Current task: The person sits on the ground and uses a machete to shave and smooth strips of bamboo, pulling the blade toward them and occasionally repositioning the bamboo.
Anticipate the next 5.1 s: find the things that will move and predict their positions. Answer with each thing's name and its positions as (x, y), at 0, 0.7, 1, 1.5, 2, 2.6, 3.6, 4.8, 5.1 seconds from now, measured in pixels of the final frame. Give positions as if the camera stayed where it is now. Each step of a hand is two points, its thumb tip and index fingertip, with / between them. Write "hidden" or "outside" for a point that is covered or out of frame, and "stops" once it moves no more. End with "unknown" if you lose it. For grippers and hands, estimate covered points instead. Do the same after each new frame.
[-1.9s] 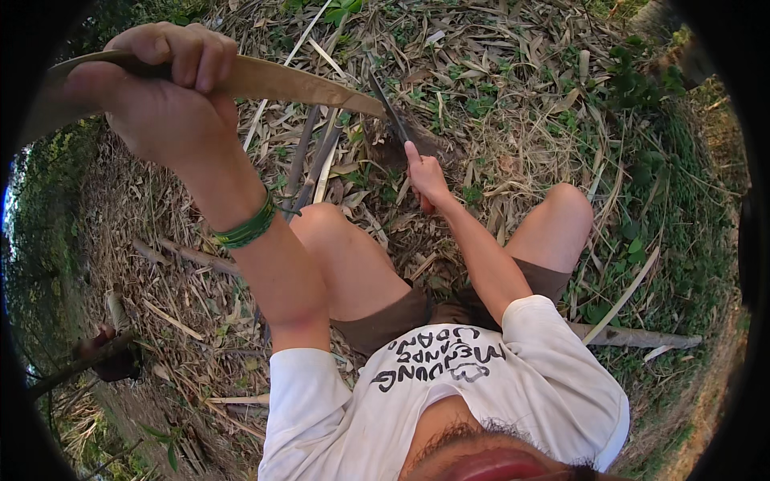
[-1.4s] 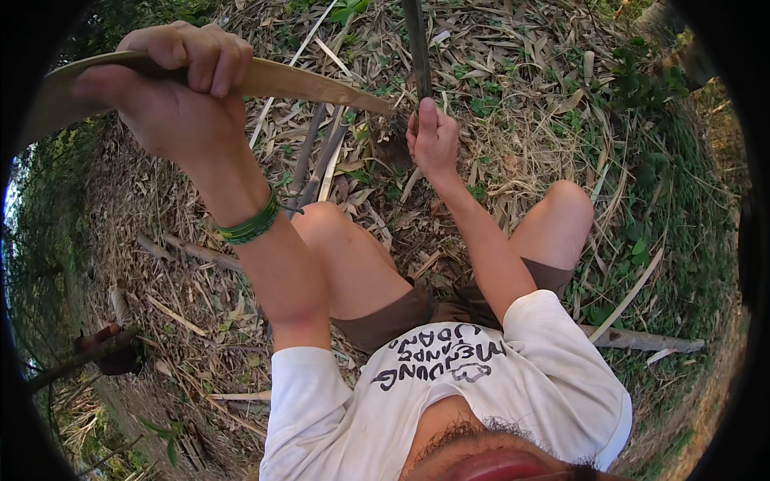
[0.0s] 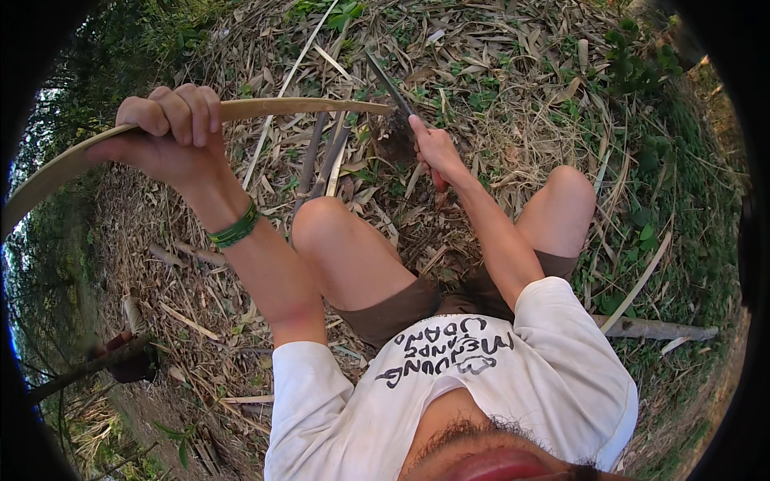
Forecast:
machete with reddish handle: (398, 100) (399, 119) (396, 108) (403, 122) (404, 115) (401, 112) (500, 6) (491, 32) (437, 56)
wide bamboo strip with pointed ends: (238, 109) (227, 103) (233, 81) (238, 67) (256, 77) (235, 106) (275, 135) (327, 195) (258, 226)
left hand: (86, 176)/(160, 141) (84, 149)/(144, 102) (87, 112)/(160, 68) (96, 72)/(171, 41) (96, 105)/(190, 61) (88, 156)/(165, 104) (192, 225)/(221, 179) (230, 311)/(253, 289) (177, 346)/(189, 312)
right hand: (414, 119)/(420, 152) (410, 137)/(416, 169) (410, 128)/(417, 162) (414, 141)/(416, 174) (413, 137)/(417, 168) (412, 138)/(415, 168) (450, 15)/(455, 19) (452, 41)/(430, 39) (408, 67)/(409, 71)

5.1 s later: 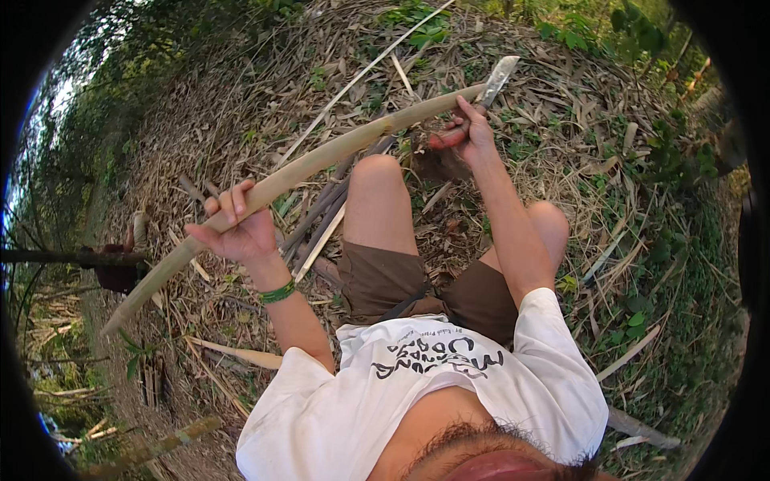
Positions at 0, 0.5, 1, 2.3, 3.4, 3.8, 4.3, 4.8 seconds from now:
machete with reddish handle: (487, 96) (488, 138) (486, 120) (451, 120) (451, 119) (445, 140) (440, 131) (443, 130)
wide bamboo strip with pointed ends: (295, 172) (273, 132) (238, 107) (298, 59) (299, 57) (295, 63) (288, 65) (285, 71)
left hand: (186, 234)/(212, 210) (221, 132)/(259, 136) (119, 173)/(172, 122) (177, 53)/(236, 35) (182, 54)/(234, 30) (177, 64)/(230, 41) (174, 70)/(226, 47) (172, 73)/(225, 52)
right hand: (461, 98)/(461, 102) (483, 114)/(481, 119) (468, 133)/(472, 138) (450, 151)/(445, 171) (456, 145)/(450, 169) (444, 162)/(442, 187) (444, 150)/(439, 174) (449, 151)/(445, 175)

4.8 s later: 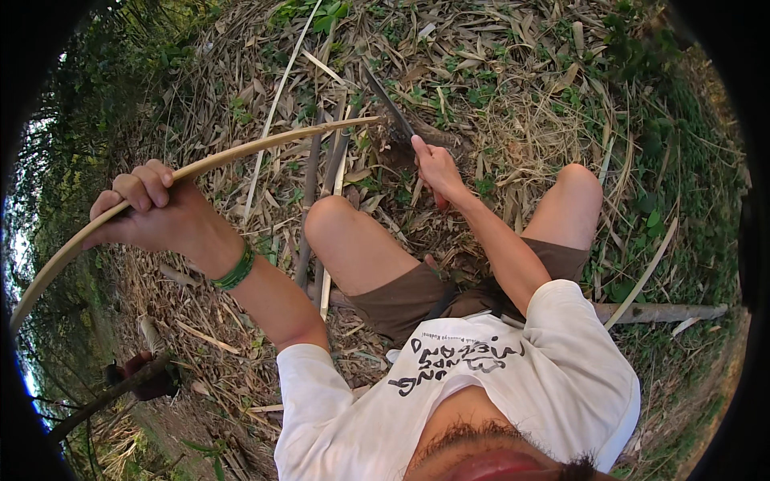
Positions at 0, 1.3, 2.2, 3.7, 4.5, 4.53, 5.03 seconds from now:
machete with reddish handle: (398, 117) (389, 126) (418, 129) (394, 65) (386, 80) stops
wide bamboo strip with pointed ends: (195, 168) (176, 190) (210, 149) (216, 158) (220, 165) (220, 165) (218, 172)
left hand: (85, 255)/(114, 202) (82, 296)/(108, 244) (98, 230)/(142, 176) (104, 248)/(158, 198) (121, 249)/(167, 206) stops
right hand: (415, 138)/(421, 163) (405, 148)/(415, 175) (428, 159)/(432, 177) (408, 102)/(411, 124) (405, 108)/(412, 136) (405, 105)/(410, 133) (409, 111)/(414, 140)

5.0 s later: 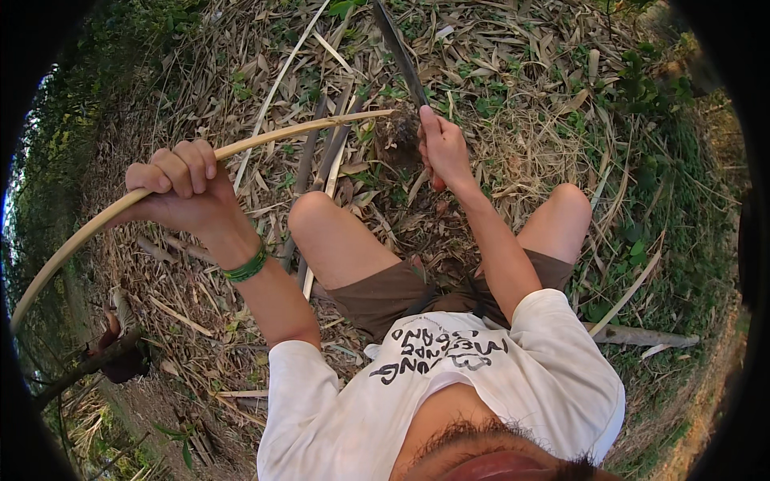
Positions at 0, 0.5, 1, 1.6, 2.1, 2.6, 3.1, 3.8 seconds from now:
machete with reddish handle: (410, 75) (404, 74) (410, 68) (422, 64) (439, 96) (490, 101) (502, 67) (585, 69)
wide bamboo strip with pointed ends: (225, 152) (226, 150) (224, 155) (225, 151) (214, 161) (341, 237) (417, 213) (414, 204)
left hand: (109, 232)/(167, 190) (109, 233)/(167, 192) (113, 237)/(169, 199) (111, 222)/(170, 182) (119, 241)/(157, 192) (262, 329)/(280, 299) (320, 202)/(355, 199) (433, 151)/(432, 186)
right hand: (428, 114)/(426, 143) (419, 104)/(422, 135) (422, 106)/(424, 136) (430, 113)/(427, 138) (433, 123)/(434, 148) (444, 125)/(457, 125) (458, 120)/(466, 111) (550, 105)/(553, 114)

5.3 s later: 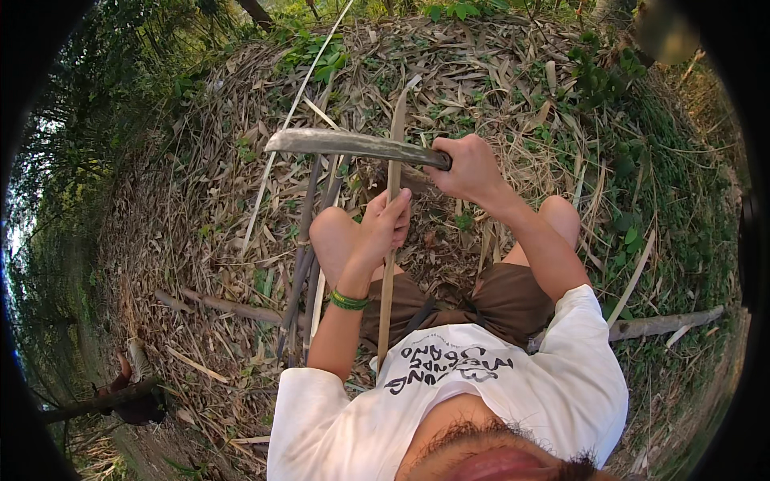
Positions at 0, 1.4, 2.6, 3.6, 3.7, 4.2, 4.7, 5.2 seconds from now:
machete with reddish handle: (379, 148) (498, 58) (455, 101) (428, 137) (408, 173) (490, 77) (412, 171) (510, 72)
wide bamboo strip with pointed ends: (390, 250) (409, 291) (401, 263) (408, 271) (409, 271) (415, 292) (411, 270) (408, 287)
left hand: (405, 190)/(402, 210) (420, 227)/(416, 243) (423, 205)/(412, 213) (432, 218)/(415, 216) (433, 217)/(416, 215) (438, 239)/(420, 237) (439, 219)/(418, 219) (435, 243)/(418, 239)
right hand: (430, 159)/(439, 156) (501, 85)/(512, 93) (482, 131)/(491, 134) (471, 151)/(478, 147) (458, 170)/(465, 165) (495, 111)/(505, 118) (456, 168)/(464, 162) (515, 107)/(526, 121)

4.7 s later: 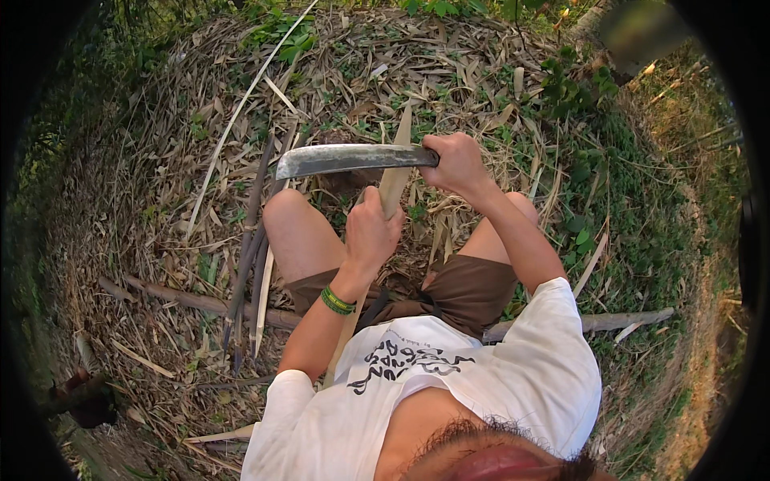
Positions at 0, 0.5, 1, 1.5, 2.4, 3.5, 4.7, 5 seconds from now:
machete with reddish handle: (375, 156) (484, 71) (388, 128) (440, 80) (364, 167) (375, 82) (352, 164) (450, 57)
wide bamboo strip with pointed ends: (368, 259) (366, 276) (368, 269) (372, 271) (359, 264) (358, 248) (356, 226) (352, 230)
left hand: (400, 208)/(378, 207) (394, 232)/(377, 226) (400, 231)/(383, 223) (410, 213)/(381, 217) (377, 187)/(381, 205) (369, 176)/(372, 201) (360, 177)/(367, 193) (347, 183)/(360, 211)
right hand: (422, 157)/(430, 152) (483, 104)/(492, 119) (428, 133)/(440, 133) (427, 126)/(422, 133) (412, 174)/(423, 169) (389, 118)/(396, 129) (389, 159)/(419, 157) (461, 84)/(472, 107)

